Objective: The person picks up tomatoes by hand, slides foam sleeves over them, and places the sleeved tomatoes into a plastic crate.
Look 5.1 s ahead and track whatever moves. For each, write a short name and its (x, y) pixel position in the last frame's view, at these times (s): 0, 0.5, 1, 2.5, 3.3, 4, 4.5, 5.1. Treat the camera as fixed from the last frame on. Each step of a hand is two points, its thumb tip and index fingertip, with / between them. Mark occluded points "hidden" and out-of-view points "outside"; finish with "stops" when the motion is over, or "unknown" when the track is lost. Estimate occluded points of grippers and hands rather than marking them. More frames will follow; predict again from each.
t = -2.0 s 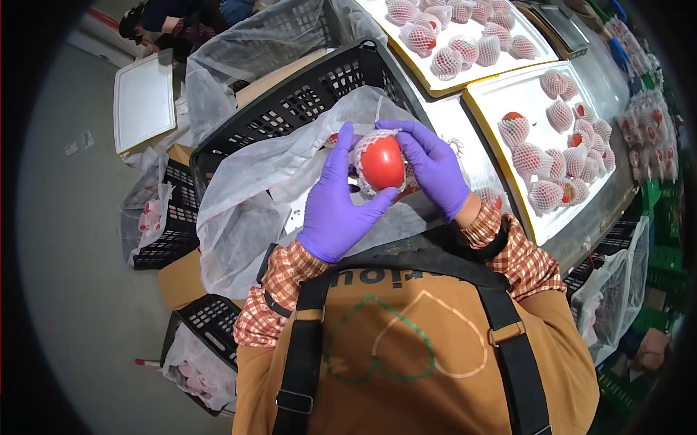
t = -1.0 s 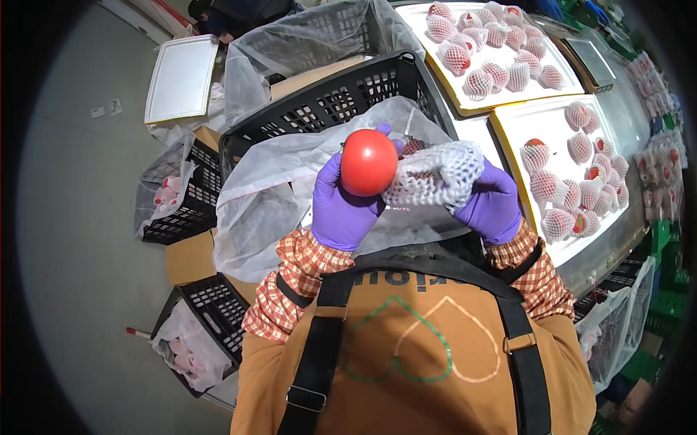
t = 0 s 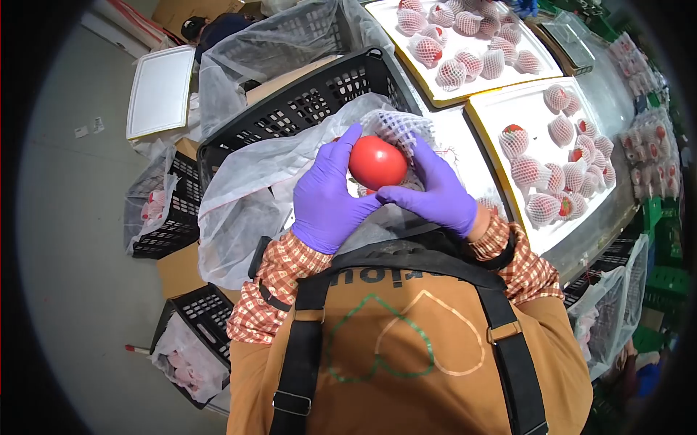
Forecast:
red tomato: (378, 162) (419, 156) (426, 153) (506, 54) stops
white foam net sleeve: (404, 129) (393, 174) (399, 172) (506, 54) stops
red tomato: hidden hidden hidden hidden (343, 160) (340, 145) (309, 142) (297, 142)
white foam net sleeve: hidden hidden hidden hidden (343, 162) (367, 137) (370, 134) (424, 98)
left hand: (386, 186)/(357, 126) (365, 155)/(374, 145) (400, 163)/(407, 140) (401, 191)/(395, 174) (345, 169)/(333, 139) (346, 157)/(330, 122) (279, 142)/(316, 115) (325, 155)/(279, 113)
right hand: (381, 197)/(387, 128) (456, 140)/(414, 136) (464, 138)/(421, 135) (507, 77)/(497, 75) (367, 194)/(355, 120) (372, 128)/(358, 114) (407, 106)/(369, 105) (437, 124)/(424, 97)

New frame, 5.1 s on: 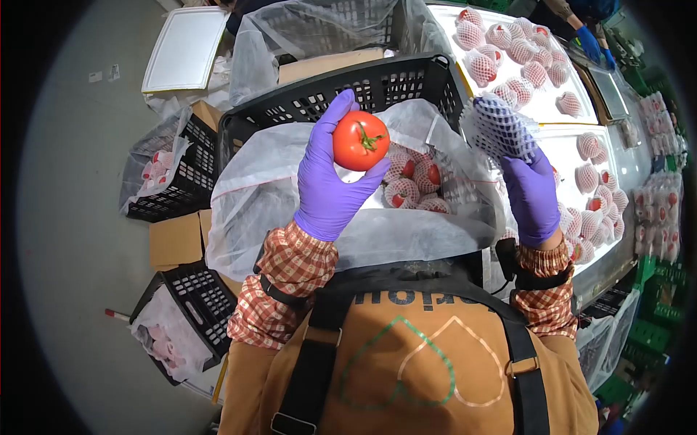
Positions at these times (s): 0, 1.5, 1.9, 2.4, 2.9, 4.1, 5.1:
red tomato: (360, 140) (489, 217) (473, 214) (451, 191) (154, 159) hidden hidden
white foam net sleeve: (499, 128) (464, 186) (466, 174) (451, 191) (155, 161) hidden hidden
tomato in foam sleeve: hidden hidden hidden hidden hidden (393, 165) (430, 168)
left hand: (388, 163)/(347, 101) (446, 202)/(454, 186) (436, 181)/(443, 150) (455, 208)/(420, 126) (151, 157)/(153, 151) (395, 181)/(388, 161) (434, 189)/(401, 125)
right hand: (506, 160)/(497, 127) (526, 227)/(472, 175) (495, 228)/(464, 171) (471, 198)/(453, 146) (439, 186)/(422, 158) (512, 189)/(492, 172) (463, 177)/(446, 144)

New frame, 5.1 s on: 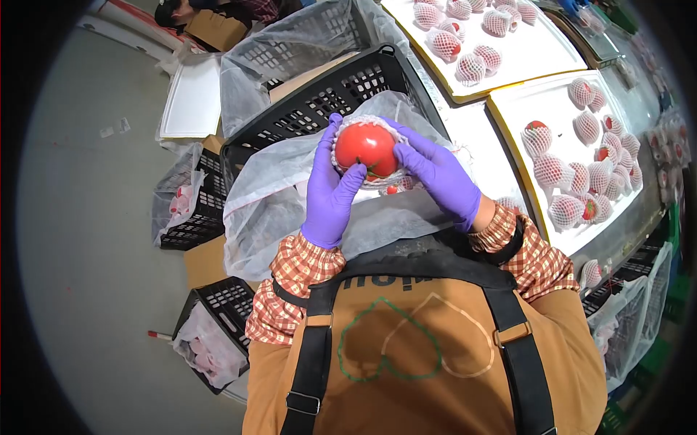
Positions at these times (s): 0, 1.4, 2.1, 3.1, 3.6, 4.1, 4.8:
tomato in foam sleeve: (367, 150) (159, 205) hidden hidden hidden hidden hidden
red tomato: hidden hidden (399, 181) (393, 174) (366, 151) (374, 159) (342, 143)
white foam net sleeve: hidden hidden (399, 181) (390, 173) (368, 137) (382, 140) (393, 155)
left hand: (370, 167)/(336, 121) (159, 201)/(151, 197) (398, 189)/(392, 168) (395, 187)/(391, 155) (373, 163)/(357, 122) (398, 179)/(357, 119) (294, 133)/(355, 116)
right hand: (395, 150)/(386, 125) (384, 192)/(369, 178) (451, 180)/(430, 160) (447, 177)/(427, 158) (383, 168)/(388, 126) (404, 160)/(390, 130) (428, 149)/(400, 141)

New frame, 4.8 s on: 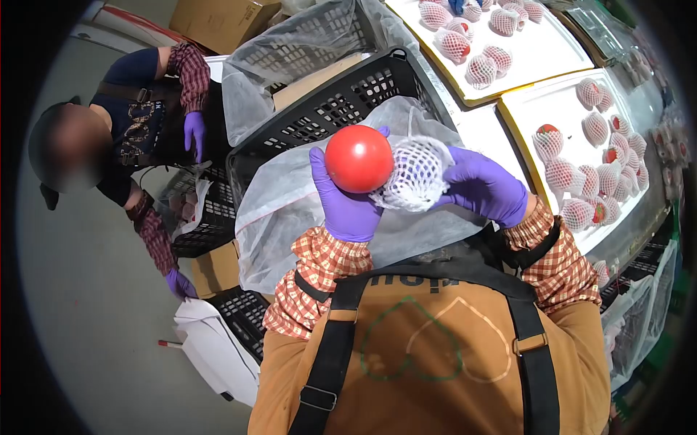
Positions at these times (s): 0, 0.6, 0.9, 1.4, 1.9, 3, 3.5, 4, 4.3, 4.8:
red tomato: (358, 159) (338, 170) (350, 173) (403, 169) (459, 175) (515, 68) hidden hidden hidden hidden
white foam net sleeve: (415, 174) (397, 188) (436, 151) (431, 134) (421, 156) (512, 70) hidden hidden hidden hidden
left hand: (307, 149)/(371, 129) (290, 168)/(345, 146) (324, 172)/(350, 151) (406, 205)/(376, 145) (406, 169)/(419, 153) (421, 175)/(416, 175) (392, 178)/(389, 175) (349, 36)/(362, 0) (375, 167)/(390, 144) (533, 222)/(552, 209)
right hand: (451, 169)/(421, 159) (440, 167)/(405, 159) (459, 169)/(438, 131) (403, 202)/(419, 134) (499, 167)/(452, 145) (529, 76)/(523, 78) (483, 138)/(481, 114) (391, 161)/(397, 150) (445, 132)/(445, 106) (448, 138)/(448, 114)

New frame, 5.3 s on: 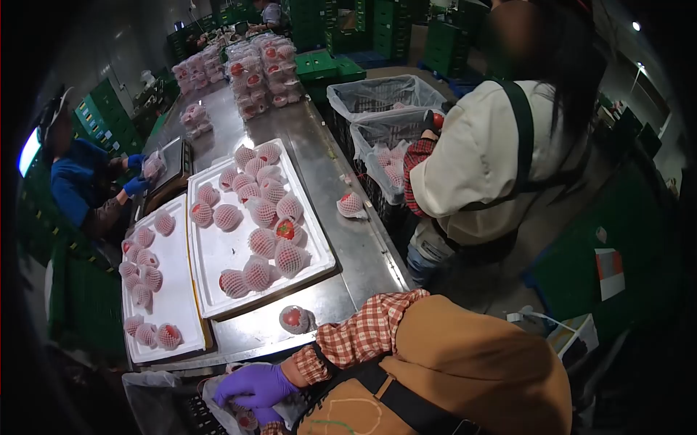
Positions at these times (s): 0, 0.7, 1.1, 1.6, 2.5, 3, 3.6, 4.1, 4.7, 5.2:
tomato in foam sleeve: hidden hidden hidden hidden hidden (287, 375) (262, 401) outside outside outside
left hand: (266, 360)/(247, 350) outside outside outside outside (274, 379)/(269, 373) (268, 404)/(247, 399) outside outside outside
right hand: (239, 405)/(225, 406) outside outside outside (265, 415)/(251, 422) (272, 339)/(258, 345) (262, 374)/(244, 378) outside outside outside

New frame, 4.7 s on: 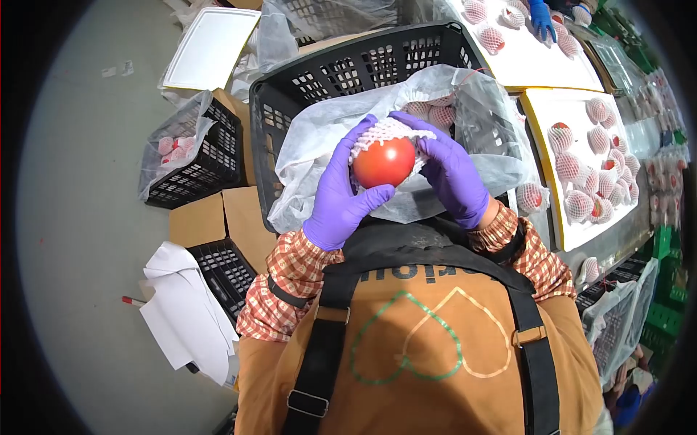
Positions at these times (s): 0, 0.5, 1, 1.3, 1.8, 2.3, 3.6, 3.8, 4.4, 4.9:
tomato in foam sleeve: (386, 157) (203, 147) hidden hidden hidden hidden hidden hidden hidden hidden
tomato in foam sleeve: hidden hidden hidden hidden (444, 175) (423, 121) (419, 131) (414, 131) (429, 176) (474, 355)
left hand: (394, 188)/(366, 123) (186, 150)/(192, 139) (257, 72)/(265, 58) (427, 150)/(433, 145) (448, 176)/(443, 160) (430, 135)/(424, 113) (430, 153)/(400, 95) (427, 153)/(396, 100) (413, 189)/(410, 134) (447, 171)/(456, 164)
right hand: (421, 139)/(398, 120) (425, 165)/(409, 142) (439, 170)/(421, 151) (512, 174)/(500, 152) (559, 194)/(555, 176) (545, 161)/(538, 137) (451, 121)/(436, 107) (444, 121)/(430, 109) (414, 216)/(472, 153) (466, 362)/(475, 346)

